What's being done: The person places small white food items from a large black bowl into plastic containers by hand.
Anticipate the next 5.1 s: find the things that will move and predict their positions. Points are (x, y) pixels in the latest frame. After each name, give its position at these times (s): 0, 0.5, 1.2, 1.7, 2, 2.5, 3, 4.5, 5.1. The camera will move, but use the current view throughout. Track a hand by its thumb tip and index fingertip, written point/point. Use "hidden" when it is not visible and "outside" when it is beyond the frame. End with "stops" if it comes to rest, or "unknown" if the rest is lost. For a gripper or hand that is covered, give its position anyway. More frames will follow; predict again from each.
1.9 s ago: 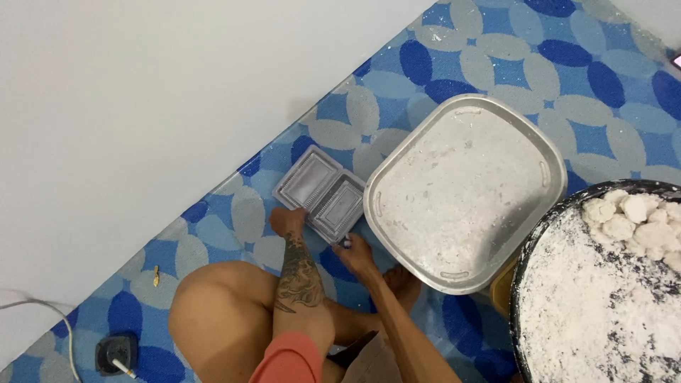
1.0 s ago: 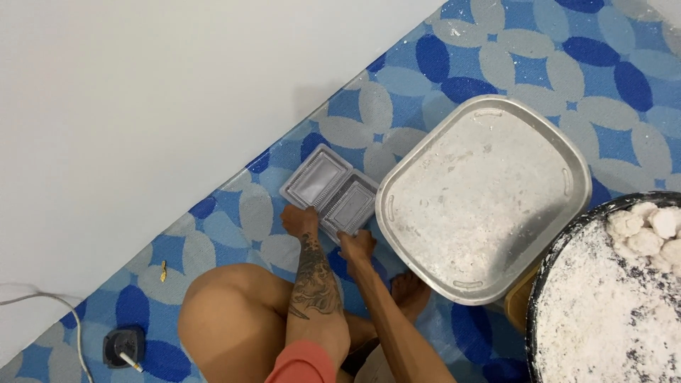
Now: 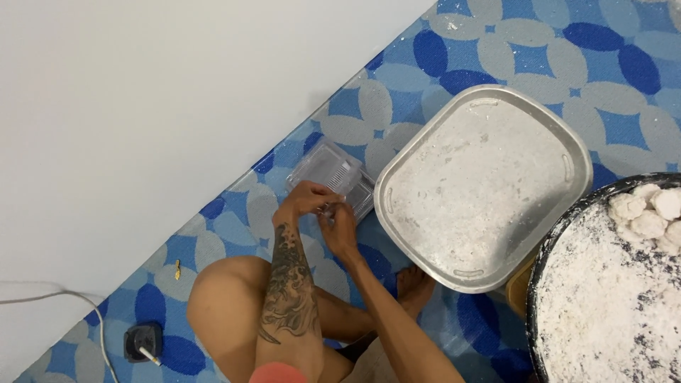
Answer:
clear plastic clamshell container: (325, 172) (316, 159) (480, 130) (565, 135) (567, 134) (560, 140) (531, 143) (567, 130) (567, 130)
clear plastic clamshell container: hidden hidden hidden hidden hidden hidden (525, 41) (582, 131) (603, 118)
left hand: (343, 197)/(335, 198) (320, 151)/(315, 153) (494, 173)/(489, 167) (576, 188)/(563, 178) (581, 183)/(570, 185) (551, 168)/(545, 172) (518, 63)/(516, 67) (618, 187)/(623, 175) (623, 189)/(633, 177)
right hand: (314, 214)/(320, 215) (293, 187)/(331, 166) (466, 185)/(474, 145) (523, 198)/(552, 159) (530, 198)/(549, 160) (523, 203)/(538, 166) (539, 193)/(537, 172) (583, 193)/(588, 158) (613, 190)/(601, 146)

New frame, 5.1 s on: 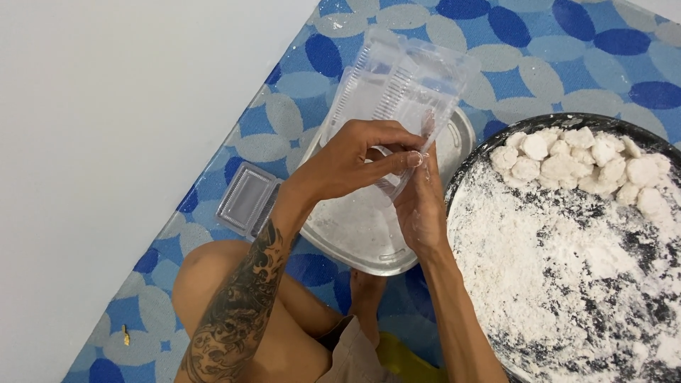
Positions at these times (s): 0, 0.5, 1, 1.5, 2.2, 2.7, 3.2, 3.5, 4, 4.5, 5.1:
clear plastic clamshell container: (402, 98) (406, 98) (404, 113) (398, 113) (422, 112) (454, 98) (407, 122) (381, 141) (263, 59) (276, 54) (393, 192)
clear plastic clamshell container: hidden hidden hidden hidden hidden hidden (386, 179) (379, 189) (355, 200) (306, 187) (291, 175)
left hand: (421, 159)/(433, 145) (420, 161)/(432, 145) (408, 196)/(430, 148) (408, 199)/(433, 161) (421, 197)/(450, 163) (419, 180)/(443, 155) (376, 152)/(384, 144) (369, 178)/(371, 171) (261, 98)/(263, 93) (274, 118)/(274, 112) (404, 247)/(396, 224)
right hand: (431, 159)/(429, 118) (431, 158)/(427, 119) (443, 151)/(415, 128) (431, 153)/(429, 133) (447, 167)/(452, 144) (452, 167)/(454, 143) (411, 195)/(427, 170) (385, 188)/(412, 183) (370, 228)/(374, 204) (335, 232)/(357, 217) (408, 206)/(419, 190)

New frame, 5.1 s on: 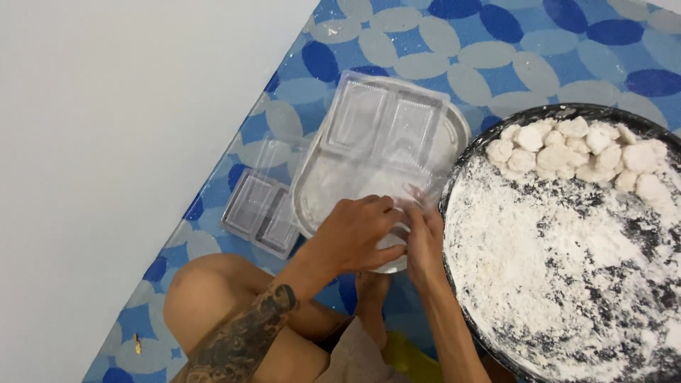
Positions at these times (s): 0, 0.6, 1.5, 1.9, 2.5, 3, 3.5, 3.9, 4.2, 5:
clear plastic clamshell container: (384, 123) (384, 123) (384, 123) (384, 123) (384, 123) (384, 123) (384, 123) (389, 117) (389, 117) outside
clear plastic clamshell container: (388, 186) (398, 222) (382, 210) (359, 204) (365, 204) (370, 204) (367, 201) (367, 200) (373, 201) (377, 98)
left hand: (401, 240)/(393, 218) (354, 164)/(330, 136) (327, 140)/(321, 164) (309, 181)/(304, 174) (312, 172)/(304, 165) (330, 165)/(316, 161) (317, 173)/(308, 177) (324, 140)/(312, 142) (333, 173)/(317, 167) (329, 84)/(325, 79)
right hand: (404, 199)/(415, 184) (463, 221)/(470, 196) (430, 226)/(444, 199) (385, 237)/(422, 194) (381, 236)/(391, 204) (424, 141)/(431, 125) (398, 167)/(397, 151) (427, 136)/(448, 120) (431, 134)/(455, 117) (571, 5)/outside

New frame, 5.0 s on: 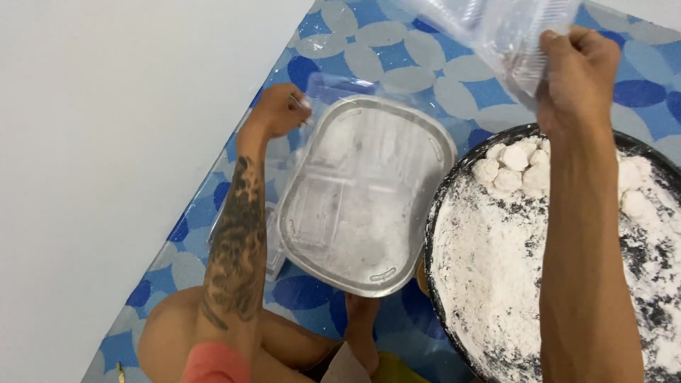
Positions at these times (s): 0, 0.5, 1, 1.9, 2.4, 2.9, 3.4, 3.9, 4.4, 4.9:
clear plastic clamshell container: (505, 32) (511, 60) (488, 110) (523, 149) (549, 156) (432, 189) (331, 249) (345, 235) stops
clear plastic clamshell container: (356, 128) (339, 129) (333, 126) stops
clear plastic clamshell container: (298, 207) (298, 207) (294, 206) (294, 211) (292, 208) (284, 188) stops
left hand: (310, 111)/(306, 105) (299, 94)/(287, 82) (350, 218)/(334, 219) (296, 215)/(290, 214) (332, 237)/(330, 236) (325, 209)/(332, 204) (291, 225)/(285, 222) (310, 197)/(298, 180) (517, 188)/(518, 176) (532, 174)/(529, 164)
right hand: (545, 37)/(541, 32) (581, 86)/(581, 79) (551, 160)/(548, 149) (579, 209)/(583, 201) (599, 221)/(604, 216) (503, 230)/(505, 223) (384, 264)/(395, 249) (411, 277)/(401, 260) (535, 186)/(556, 165) (541, 176)/(554, 171)

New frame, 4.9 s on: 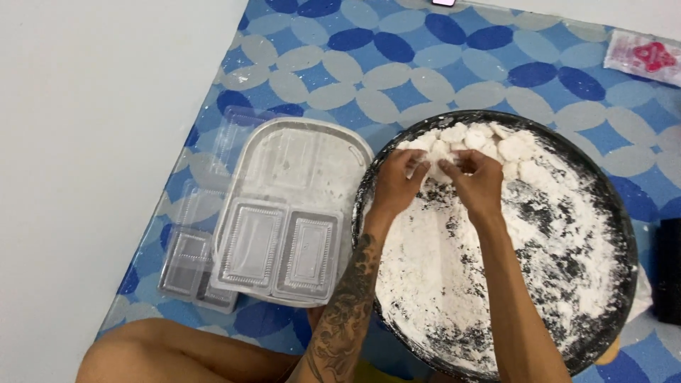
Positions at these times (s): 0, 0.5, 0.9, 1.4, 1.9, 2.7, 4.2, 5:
white floured dough piece: (437, 156) (307, 138) (291, 138) (288, 138) stops
white floured dough piece: hidden (416, 150) (416, 150) (416, 150) (419, 151) (356, 132) (304, 139) (304, 139)
white floured dough piece: hidden hidden hidden hidden hidden hidden (421, 147) (406, 144)
left hand: (427, 163)/(425, 154) (295, 138)/(294, 131) (281, 141)/(279, 134) (302, 137)/(299, 129) (406, 151)/(405, 140) (344, 134)/(343, 123) (375, 148)/(378, 140) (400, 139)/(402, 134)
right hand: (436, 163)/(447, 157) (312, 143)/(322, 130) (298, 147)/(302, 136) (323, 136)/(322, 124) (425, 160)/(420, 141) (353, 130)/(365, 116) (413, 151)/(418, 137) (405, 154)/(413, 142)

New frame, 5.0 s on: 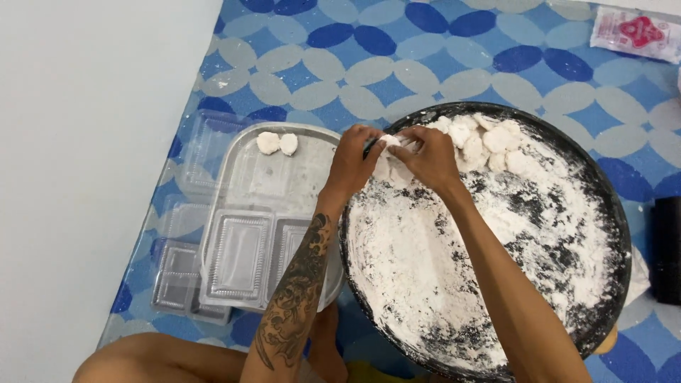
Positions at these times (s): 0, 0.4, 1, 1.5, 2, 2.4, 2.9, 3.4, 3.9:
white floured dough piece: (389, 143) (313, 138) (261, 159) stops
white floured dough piece: hidden hidden hidden (375, 167) (383, 166) (380, 160) (290, 148) (274, 158) (278, 160)
left hand: (382, 138)/(384, 133) (307, 143)/(302, 135) (253, 158)/(251, 148) (248, 170)/(238, 169) (318, 158)/(316, 144) (371, 158)/(368, 142) (286, 149)/(285, 139) (259, 154)/(256, 145) (274, 158)/(271, 148)
right hand: (389, 153)/(396, 140) (315, 145)/(324, 129) (273, 167)/(275, 153) (297, 154)/(296, 141) (386, 174)/(391, 160) (379, 170)/(386, 158) (292, 149)/(300, 141) (280, 156)/(286, 148) (291, 154)/(292, 144)

